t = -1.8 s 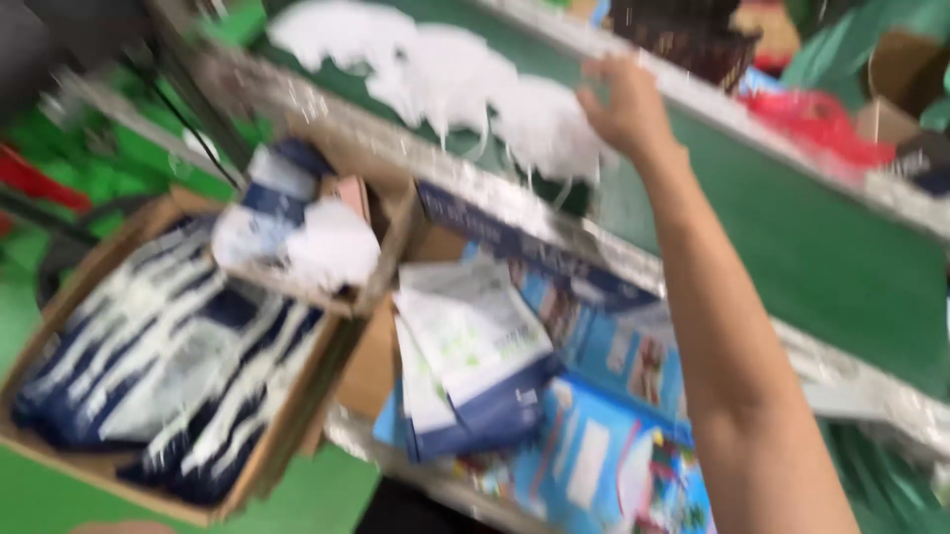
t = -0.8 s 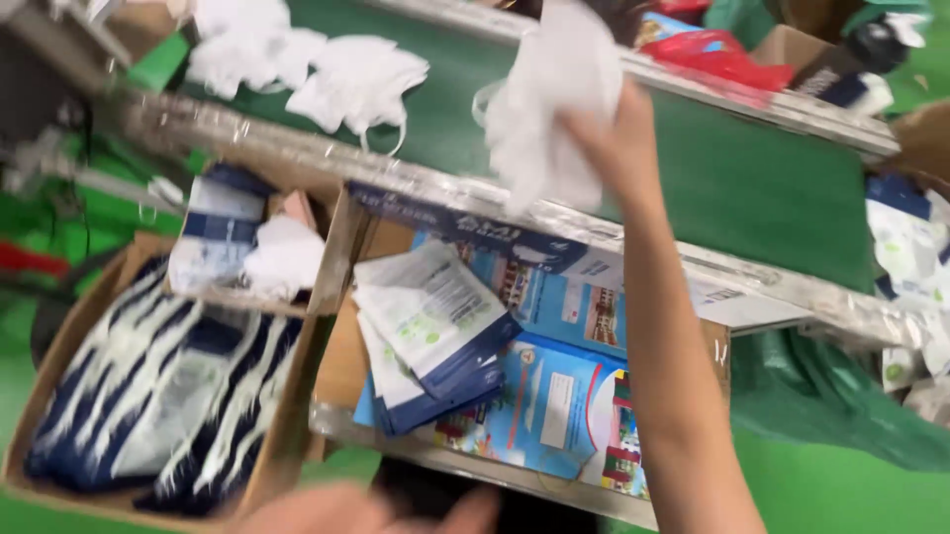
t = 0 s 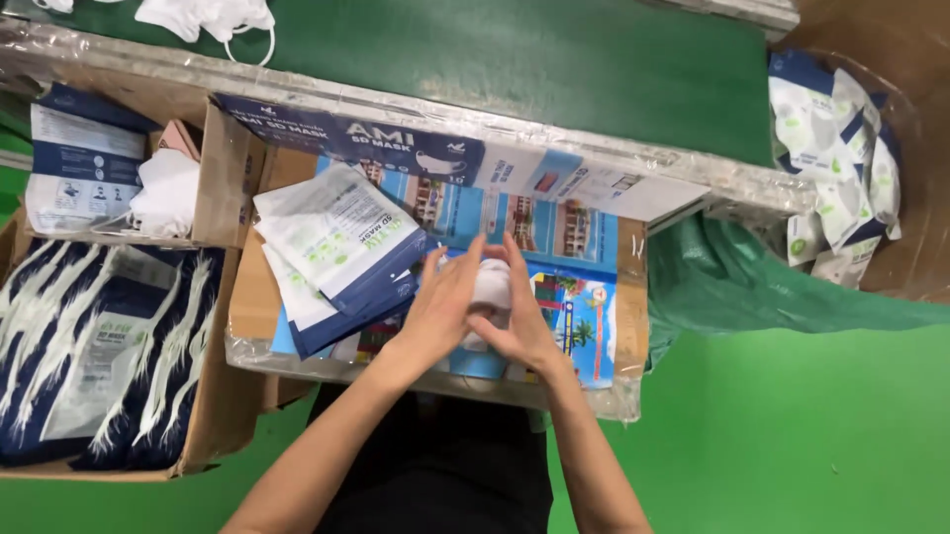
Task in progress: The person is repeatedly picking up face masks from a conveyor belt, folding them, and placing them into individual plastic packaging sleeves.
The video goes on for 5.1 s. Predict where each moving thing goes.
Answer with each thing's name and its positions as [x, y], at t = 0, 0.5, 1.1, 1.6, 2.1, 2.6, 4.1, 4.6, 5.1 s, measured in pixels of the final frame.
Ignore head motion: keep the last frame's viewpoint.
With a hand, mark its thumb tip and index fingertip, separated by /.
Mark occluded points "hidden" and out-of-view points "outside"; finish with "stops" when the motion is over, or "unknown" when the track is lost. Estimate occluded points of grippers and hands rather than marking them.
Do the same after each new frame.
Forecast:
stack of white face masks: [490, 289] [506, 316] [525, 312] [475, 246] [448, 236] [490, 241] [481, 281] hidden hidden
white and navy plastic sleeve: [344, 237] [344, 237] [344, 237] [338, 245] [335, 237] [343, 213] [424, 235] [470, 283] [518, 331]
left hand: [485, 322]/[477, 239] [488, 320]/[489, 278] [491, 320]/[496, 282] [398, 282]/[398, 280] [393, 286]/[390, 282] [392, 258]/[389, 246] [501, 350]/[502, 332] unknown
right hand: [474, 325]/[513, 238] [506, 320]/[510, 292] [512, 317]/[517, 291] [484, 269]/[468, 252] [466, 266]/[454, 242] [484, 244]/[485, 224] [556, 308]/[564, 298] [542, 328]/[542, 308] [523, 351]/[529, 334]

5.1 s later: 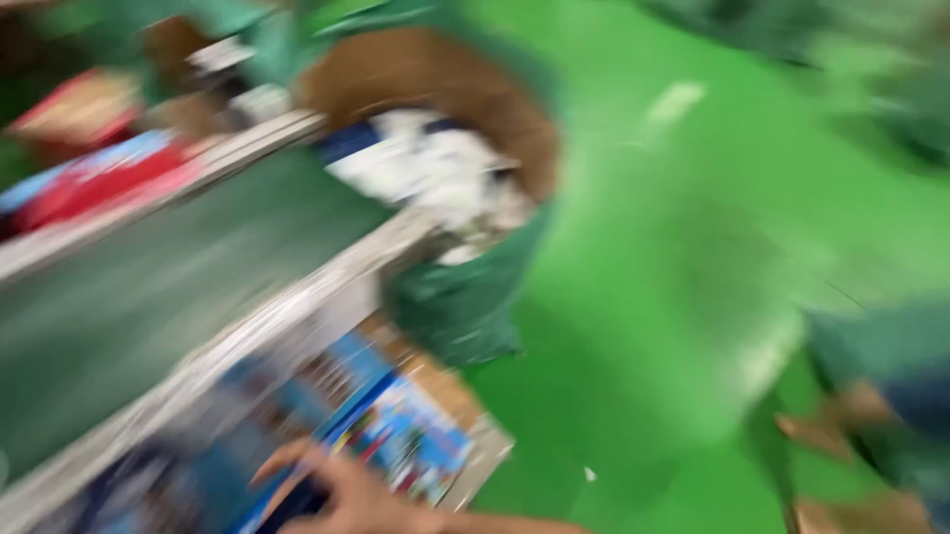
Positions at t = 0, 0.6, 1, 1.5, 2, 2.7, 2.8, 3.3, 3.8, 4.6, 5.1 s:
stack of white face masks: hidden outside [200, 456] [268, 465] [245, 464] [269, 515] [278, 513] [272, 522] [271, 521] outside [183, 517]
single white face mask: hidden hidden [4, 448] [94, 378] hidden hidden hidden hidden hidden hidden hidden
right hand: [299, 518]/[298, 496] [294, 414]/[264, 399] [225, 428]/[197, 379] [311, 441]/[297, 416] [279, 443]/[265, 420] [299, 533]/[266, 439] [302, 530]/[264, 440] outside/[265, 453] outside/[270, 443] [317, 505]/[284, 495] [219, 502]/[214, 470]

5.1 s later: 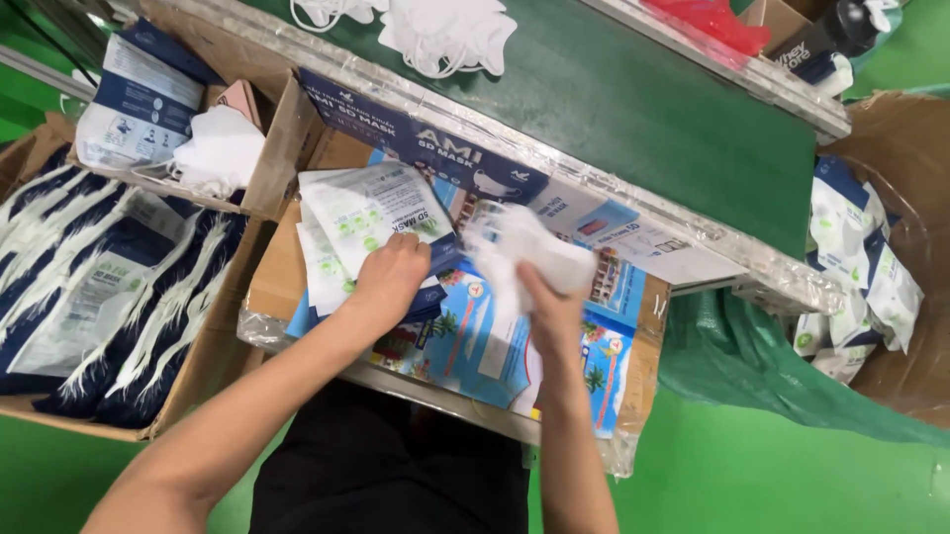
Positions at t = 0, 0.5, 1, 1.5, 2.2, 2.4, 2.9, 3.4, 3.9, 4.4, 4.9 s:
stack of white face masks: [527, 255] [470, 280] [511, 288] [550, 270] hidden hidden hidden hidden hidden hidden hidden
stack of white face masks: [447, 33] [447, 33] [447, 33] [447, 33] [447, 33] [447, 33] [452, 21] [577, 264] [547, 339] [551, 340] [568, 310]
white and navy plastic sleeve: [383, 217] [387, 219] [469, 237] [500, 257] [525, 343] [523, 335] [921, 317] hidden hidden hidden hidden
left hand: [410, 268]/[417, 258] [424, 259]/[424, 248] [462, 290]/[461, 279] [534, 382]/[540, 344] [489, 288]/[488, 285] [513, 302]/[508, 309] [504, 55]/outside [549, 288]/[579, 222] [519, 350]/[542, 291] [527, 348]/[547, 302] [446, 280]/[444, 272]
right hand: [525, 268]/[537, 247] [463, 274]/[476, 262] [510, 284]/[519, 267] [544, 298]/[548, 276] [590, 310]/[604, 279] [573, 309]/[607, 262] [751, 316]/[749, 286] [577, 276]/[593, 250] [520, 359]/[579, 294] [542, 354]/[569, 311] [563, 312]/[567, 304]

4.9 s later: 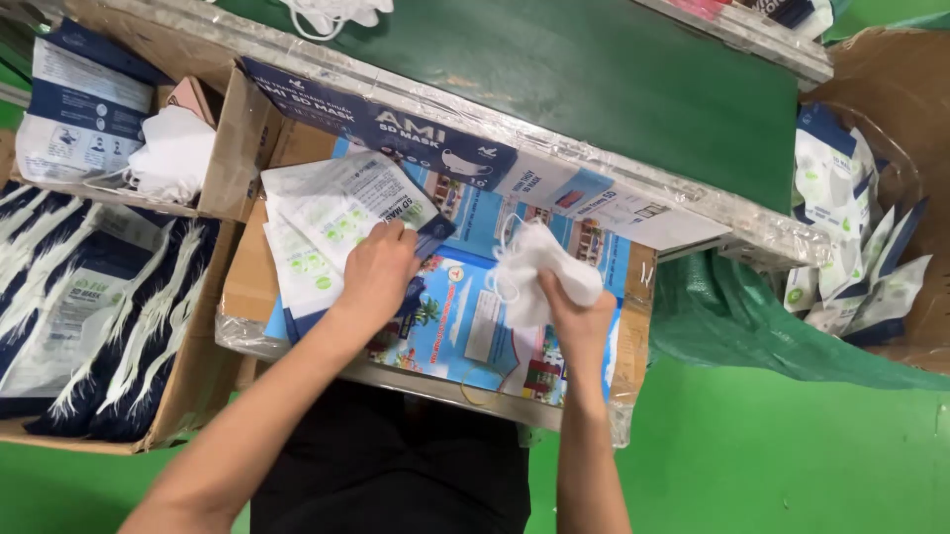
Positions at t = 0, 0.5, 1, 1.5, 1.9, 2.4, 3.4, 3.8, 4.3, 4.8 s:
stack of white face masks: [543, 274] [457, 248] [547, 291] [561, 255] hidden hidden hidden hidden hidden hidden
stack of white face masks: [338, 12] [338, 12] [338, 12] [338, 12] [338, 12] [338, 12] [573, 215] [541, 284] [547, 303] [543, 302]
white and navy plastic sleeve: [361, 203] [361, 202] [506, 223] [491, 220] [523, 296] [530, 325] [921, 257] stops
left hand: [419, 255]/[416, 248] [429, 261]/[424, 248] [479, 280]/[464, 257] [503, 321]/[509, 295] [513, 287]/[521, 258] [502, 279]/[489, 280] [543, 218]/[576, 175] [519, 332]/[538, 241] [523, 326]/[540, 236] [517, 316]/[542, 251]
right hand: [540, 277]/[544, 269] [460, 251]/[463, 231] [533, 268]/[544, 254] [523, 282]/[525, 262] [528, 304]/[523, 291] [580, 286]/[611, 238] [585, 243]/[632, 192] [529, 315]/[575, 248] [532, 321]/[599, 255] [527, 322]/[548, 283]

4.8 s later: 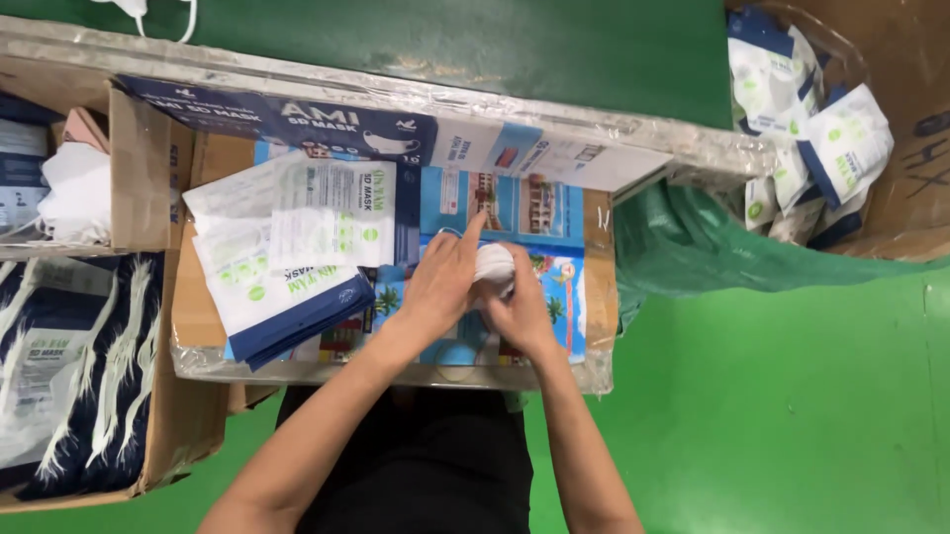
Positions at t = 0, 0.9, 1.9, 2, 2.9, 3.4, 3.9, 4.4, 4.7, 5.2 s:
stack of white face masks: [493, 267] [479, 256] [488, 279] [475, 258] hidden hidden hidden hidden hidden hidden
stack of white face masks: outside outside outside outside outside outside outside [553, 203] [534, 246] [513, 270]
single white face mask: hidden hidden hidden hidden hidden hidden [328, 22] [328, 22] [458, 31] hidden
white and navy plastic sleeve: [344, 214] [378, 219] [428, 216] [399, 193] [458, 277] [475, 267] [846, 160] hidden hidden hidden
left hand: [474, 286]/[481, 216] [423, 275]/[429, 256] [434, 267]/[430, 245] [431, 261]/[420, 238] [429, 255]/[427, 245] [458, 222]/[455, 221] outside [393, 57]/[348, 17] [412, 56]/[411, 50] [461, 279]/[451, 183]
right hand: [485, 290]/[496, 247] [483, 257]/[481, 239] [477, 266]/[484, 247] [475, 273]/[480, 253] [524, 275]/[520, 257] [495, 279]/[509, 240] [600, 226]/[602, 203] [562, 223]/[577, 199] [539, 255]/[551, 232] [518, 288]/[544, 238]

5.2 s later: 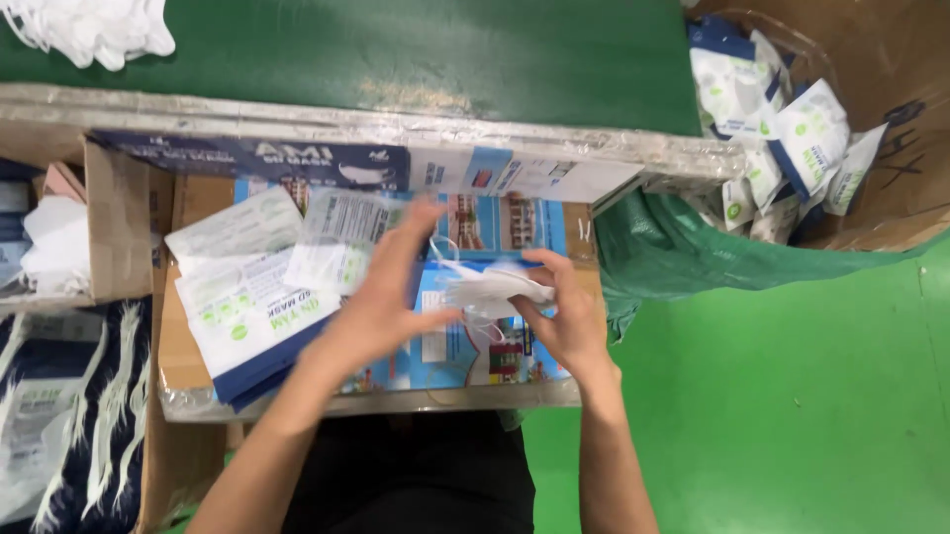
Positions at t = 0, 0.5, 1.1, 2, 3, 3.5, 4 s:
stack of white face masks: [497, 288] [480, 288] [488, 295] [454, 274] [501, 289] hidden hidden
white and navy plastic sleeve: [352, 242] [352, 242] [352, 242] [372, 252] [415, 242] [454, 287] [492, 331]
left hand: [450, 299]/[434, 204] [474, 314]/[469, 233] [471, 312]/[472, 259] [425, 298]/[423, 283] unknown
right hand: [510, 303]/[532, 251] [473, 332]/[517, 242] [497, 308]/[495, 288] [447, 276]/[449, 257] [474, 306]/[472, 299] [546, 386]/[536, 388] [544, 346]/[556, 300]

